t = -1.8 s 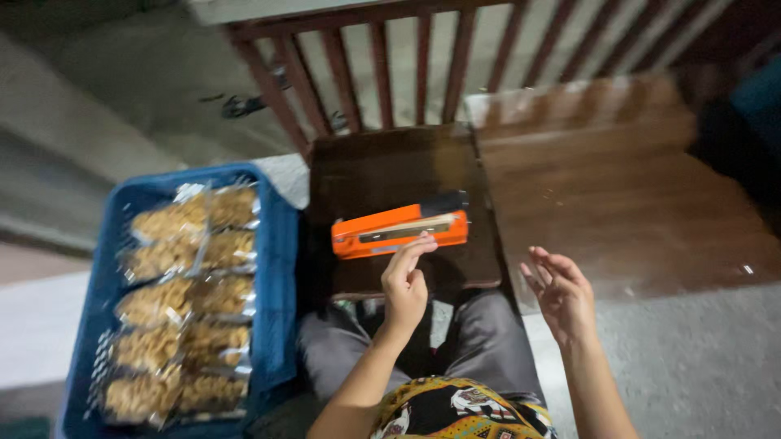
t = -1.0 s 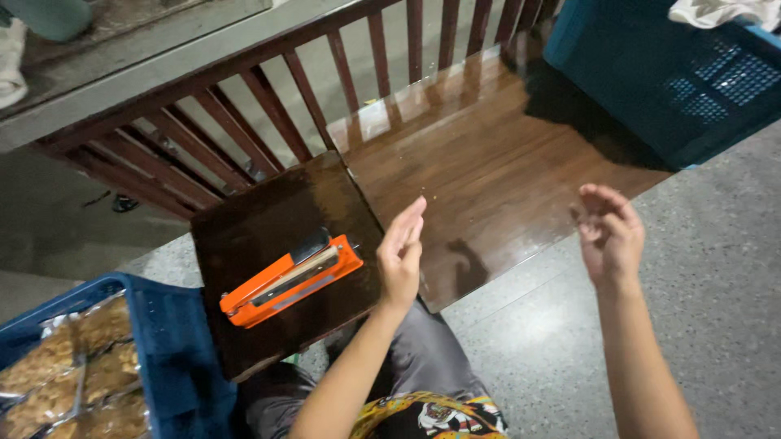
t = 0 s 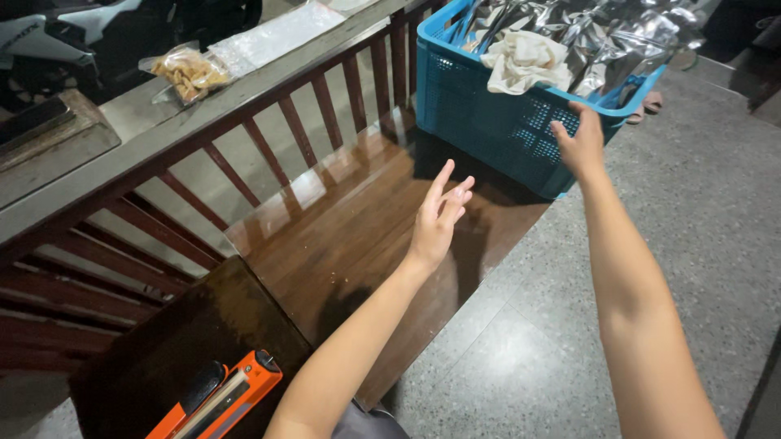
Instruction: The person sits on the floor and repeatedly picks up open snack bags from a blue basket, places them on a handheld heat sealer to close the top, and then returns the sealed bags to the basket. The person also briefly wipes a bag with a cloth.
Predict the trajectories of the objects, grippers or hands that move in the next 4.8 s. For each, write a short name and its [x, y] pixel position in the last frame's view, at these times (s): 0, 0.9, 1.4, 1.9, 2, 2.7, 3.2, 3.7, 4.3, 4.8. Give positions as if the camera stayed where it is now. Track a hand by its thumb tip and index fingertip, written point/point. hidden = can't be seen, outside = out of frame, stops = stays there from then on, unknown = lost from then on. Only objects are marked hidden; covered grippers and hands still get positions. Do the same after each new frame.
light blue plastic basket of foil bags: [539, 91] [545, 90] [522, 119] [482, 145] [480, 147] [445, 163] [441, 160] [433, 157] stops
white cloth: [527, 61] [527, 61] [527, 61] [527, 61] [527, 61] [527, 61] [527, 61] [363, 160] [232, 306] [239, 301]
left hand: [459, 192]/[449, 163] [442, 206]/[442, 190] [478, 197]/[475, 177] [493, 200]/[481, 171] [491, 203]/[477, 170] [432, 231]/[417, 199] [417, 227]/[405, 198] [355, 185]/[341, 177] [118, 274]/[112, 264] [125, 297]/[114, 276]
right hand: [555, 125]/[574, 105] [548, 112]/[561, 105] [542, 164]/[546, 153] [521, 224]/[526, 207] [516, 224]/[530, 216] [462, 253]/[478, 251] [443, 250]/[463, 251] [366, 208]/[366, 166] [281, 255]/[265, 244] [283, 209]/[272, 222]

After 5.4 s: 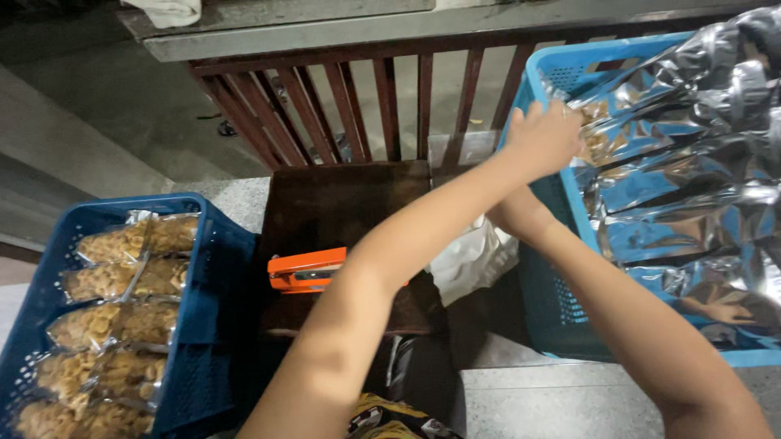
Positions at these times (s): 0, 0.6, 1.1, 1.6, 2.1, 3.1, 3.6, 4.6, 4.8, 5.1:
white cloth: [473, 259] [478, 240] [473, 206] [463, 204] [464, 251] [490, 270] [463, 319] [507, 326] [501, 328] [462, 327]
clear and foil snack bag: hidden [658, 135] [655, 134] [669, 137] [657, 103] [361, 247] [390, 309] [350, 382] [349, 386] [347, 387]
left hand: [584, 148]/[577, 128] [578, 117]/[593, 107] [610, 206]/[607, 173] [607, 157]/[606, 153] [593, 127]/[615, 117] [294, 278]/[313, 261] [315, 351]/[329, 320] [346, 303]/[358, 302] [354, 306]/[359, 312] [359, 309]/[361, 307]
right hand: [483, 195]/[477, 179] [485, 184]/[495, 174] [496, 179]/[497, 160] [485, 177]/[481, 160] [477, 191]/[472, 167] [484, 219]/[482, 209] [460, 287]/[454, 272] [490, 310]/[494, 292] [482, 310]/[502, 283] [434, 350]/[457, 304]

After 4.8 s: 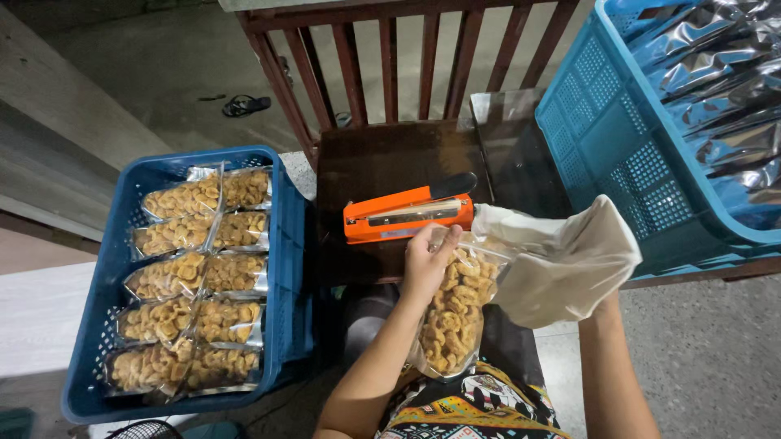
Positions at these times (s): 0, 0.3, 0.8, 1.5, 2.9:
white cloth: [561, 263] [529, 263] [507, 260] [493, 252] [480, 262]
clear and foil snack bag: [458, 305] [456, 305] [456, 310] [452, 310] [432, 284]
left hand: [457, 229]/[453, 240] [463, 230]/[457, 233] [469, 240]/[465, 234] [459, 226]/[462, 234] [449, 215]/[455, 210]
right hand: [568, 231]/[579, 208] [527, 270]/[543, 228] [489, 281]/[493, 246] [491, 253]/[472, 237] [478, 248]/[464, 225]

